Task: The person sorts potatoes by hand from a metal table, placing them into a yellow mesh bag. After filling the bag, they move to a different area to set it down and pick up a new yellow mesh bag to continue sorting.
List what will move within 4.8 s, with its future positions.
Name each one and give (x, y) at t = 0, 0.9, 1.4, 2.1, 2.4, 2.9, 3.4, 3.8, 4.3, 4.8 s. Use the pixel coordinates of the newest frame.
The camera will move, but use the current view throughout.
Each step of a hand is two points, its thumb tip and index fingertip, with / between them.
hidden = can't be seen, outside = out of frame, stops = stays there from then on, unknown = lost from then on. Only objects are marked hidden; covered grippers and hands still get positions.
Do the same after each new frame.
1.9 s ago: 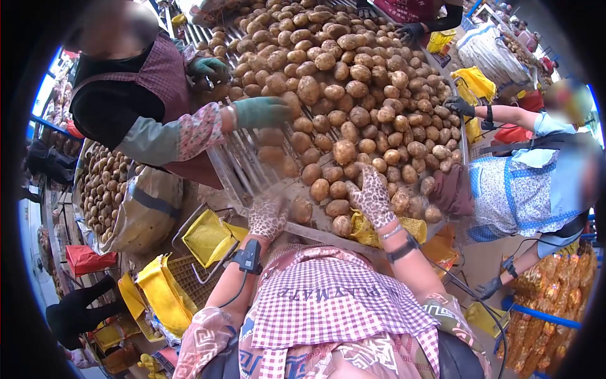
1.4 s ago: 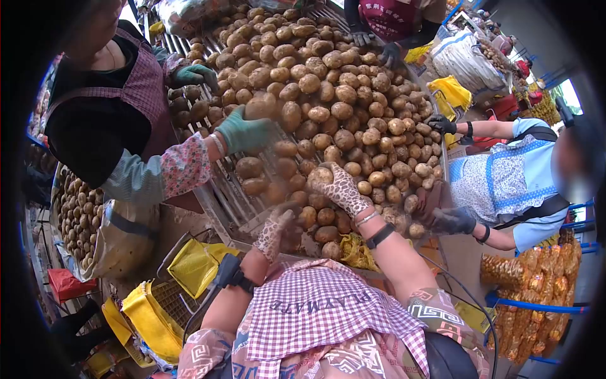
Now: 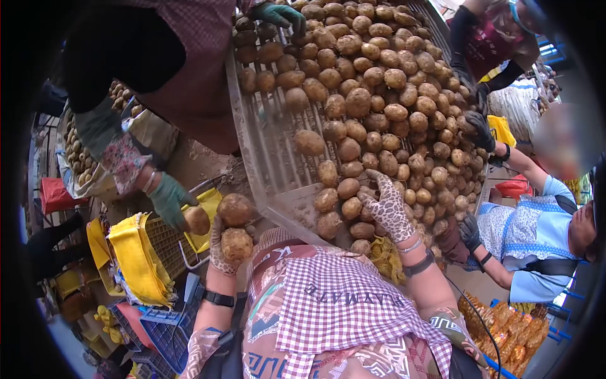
round pale potato: (237, 244) (203, 226) hidden hidden hidden hidden hidden hidden hidden hidden
brown potato: (367, 192) (240, 224) hidden hidden hidden hidden hidden hidden hidden hidden
large oval potato: hidden hidden hidden (322, 169) (331, 184) (333, 202) (319, 211) (319, 237) (277, 251) (201, 231)
oblong brown potato: hidden hidden hidden hidden hidden (425, 104) (411, 149) (380, 184) (358, 193) (208, 225)
left hand: (216, 214)/(247, 206) (185, 223)/(196, 217) (182, 230)/(195, 224) (301, 148)/(324, 147) (320, 154)/(344, 159) (339, 170)/(359, 169) (309, 179)/(334, 181) (316, 206)/(340, 210) (259, 230)/(286, 224) (179, 229)/(188, 220)
right hand: (361, 196)/(369, 172) (226, 218)/(228, 205) (354, 141)/(359, 125) (354, 174)/(358, 148) (410, 124)/(426, 114) (421, 112)/(427, 95) (421, 147)/(412, 142) (376, 185)/(391, 169) (354, 202)/(360, 174) (208, 231)/(213, 214)

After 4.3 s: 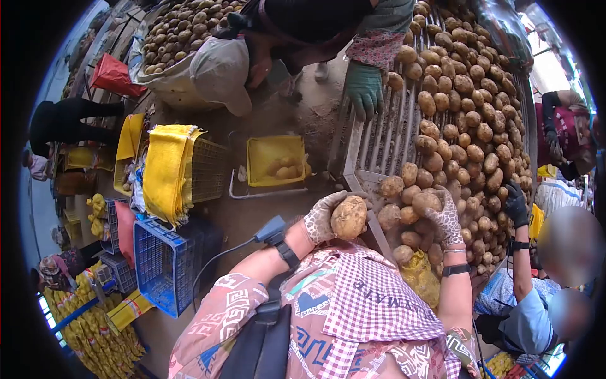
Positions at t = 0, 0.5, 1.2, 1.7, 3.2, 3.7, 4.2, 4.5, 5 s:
large oval potato: (348, 217) (269, 168) hidden hidden hidden hidden hidden hidden hidden
oblong brown potato: (427, 204) (297, 162) hidden hidden hidden hidden hidden hidden hidden
oblong pale potato: hidden hidden hidden (451, 231) (420, 241) (428, 245) (419, 235) (428, 233) (342, 226)
round tan potato: hidden hidden hidden hidden hidden hidden (432, 216) (433, 207) (336, 194)
brown potato: hidden hidden hidden hidden hidden hidden (481, 180) (484, 185) (363, 203)
left hand: (345, 191)/(368, 197) (249, 154)/(261, 152) (349, 203)/(356, 205) (455, 221)/(448, 222) (430, 227)/(432, 229) (443, 230)/(444, 221) (434, 203)/(439, 215) (433, 188)/(447, 204) (327, 180)/(363, 182)
right hand: (423, 209)/(435, 190) (300, 166)/(303, 156) (466, 256)/(480, 257) (445, 237)/(457, 223) (473, 240)/(483, 236) (474, 236)/(483, 233) (472, 182)/(485, 177) (480, 182)/(488, 181) (449, 196)/(464, 186)

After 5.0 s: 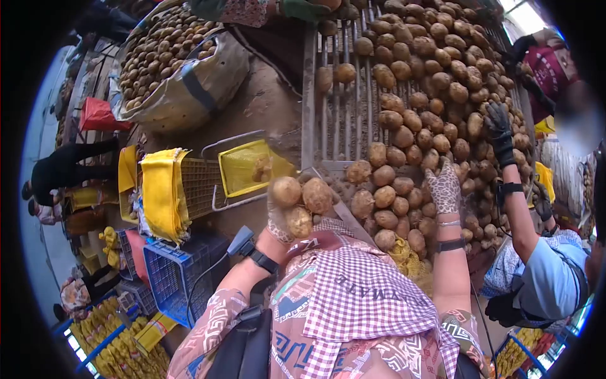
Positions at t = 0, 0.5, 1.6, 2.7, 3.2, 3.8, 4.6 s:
round tan potato: hidden (432, 169) (371, 188) (285, 210) (227, 206) hidden hidden
brown potato: hidden hidden (433, 141) (289, 177) (221, 179) hidden hidden
large muddy potato: hidden hidden hidden (394, 160) (266, 184) (263, 191) hidden
left hand: (274, 180)/(314, 173) (248, 168)/(257, 164) (375, 161)/(390, 154) (267, 184)/(292, 172) (212, 184)/(220, 176) (251, 200)/(256, 174) (244, 170)/(241, 164)
right hand: (428, 170)/(445, 156) (427, 176)/(441, 163) (428, 144)/(443, 135) (416, 146)/(394, 137) (279, 164)/(256, 158) (270, 209)/(264, 165) (479, 169)/(489, 166)

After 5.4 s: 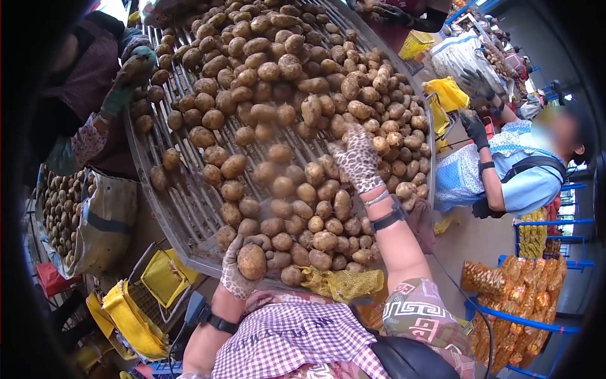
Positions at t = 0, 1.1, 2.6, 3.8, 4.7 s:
yellow mesh bag: (169, 277) (169, 277) (171, 274) (165, 268) (152, 270)
metal bag stand: (159, 282) (159, 282) (164, 282) (178, 297) (148, 291)
oval tan potato: (252, 262) (146, 313) hidden hidden hidden
left hand: (237, 236)/(257, 238) (132, 303)/(140, 296) (162, 288)/(167, 285) (157, 288)/(161, 286) (142, 281)/(143, 278)
right hand: (332, 143)/(346, 121) (163, 297)/(166, 276) (164, 314)/(165, 312) (185, 343)/(199, 342) (136, 287)/(136, 288)

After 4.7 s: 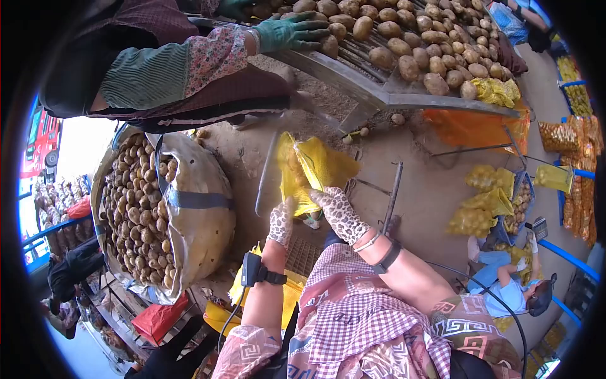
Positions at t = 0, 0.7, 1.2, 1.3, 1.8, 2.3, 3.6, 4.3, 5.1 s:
yellow mesh bag: (314, 171) (327, 179) (309, 191) (315, 198) (334, 241) (423, 272) (536, 263) (507, 238) (511, 237)
metal bag stand: (331, 185) (330, 188) (326, 189) (327, 188) (305, 170) stops
left hand: (296, 207)/(295, 204) (262, 202)/(260, 198) (259, 200)/(255, 195) (258, 200)/(253, 187) (297, 235)/(293, 228) (372, 274)/(367, 266) (522, 249)/(520, 248) (487, 217)/(487, 217) (487, 220)/(485, 217)
right hand: (311, 190)/(307, 196) (320, 204)/(311, 209) (302, 235)/(293, 239) (304, 253)/(296, 250) (324, 275)/(323, 274) (430, 290)/(425, 289) (522, 278)/(519, 275) (505, 248)/(502, 247) (499, 237)/(498, 237)

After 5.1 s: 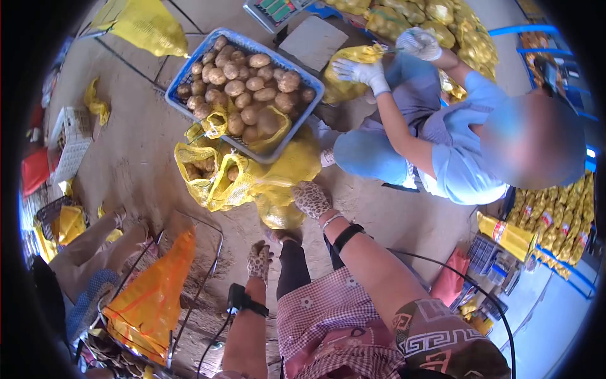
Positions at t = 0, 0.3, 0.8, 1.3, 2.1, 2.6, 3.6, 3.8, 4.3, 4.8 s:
yellow mesh bag: (292, 169) (302, 161) (300, 160) (295, 164) (289, 170) outside outside outside hidden hidden
left hand: (265, 246)/(263, 241) (279, 252)/(279, 247) (285, 258)/(286, 253) (283, 258)/(284, 252) (255, 187)/(254, 190) (253, 221)/(246, 219) (362, 376)/(364, 370) (372, 370)/(375, 364) outside (355, 378)/(356, 372)
right hand: (296, 193)/(296, 191) (294, 191)/(295, 191) (286, 186)/(288, 185) (292, 193)/(292, 189) (310, 174)/(307, 178) (308, 208)/(313, 186) (322, 337)/(316, 330) (301, 363)/(301, 358) outside outside

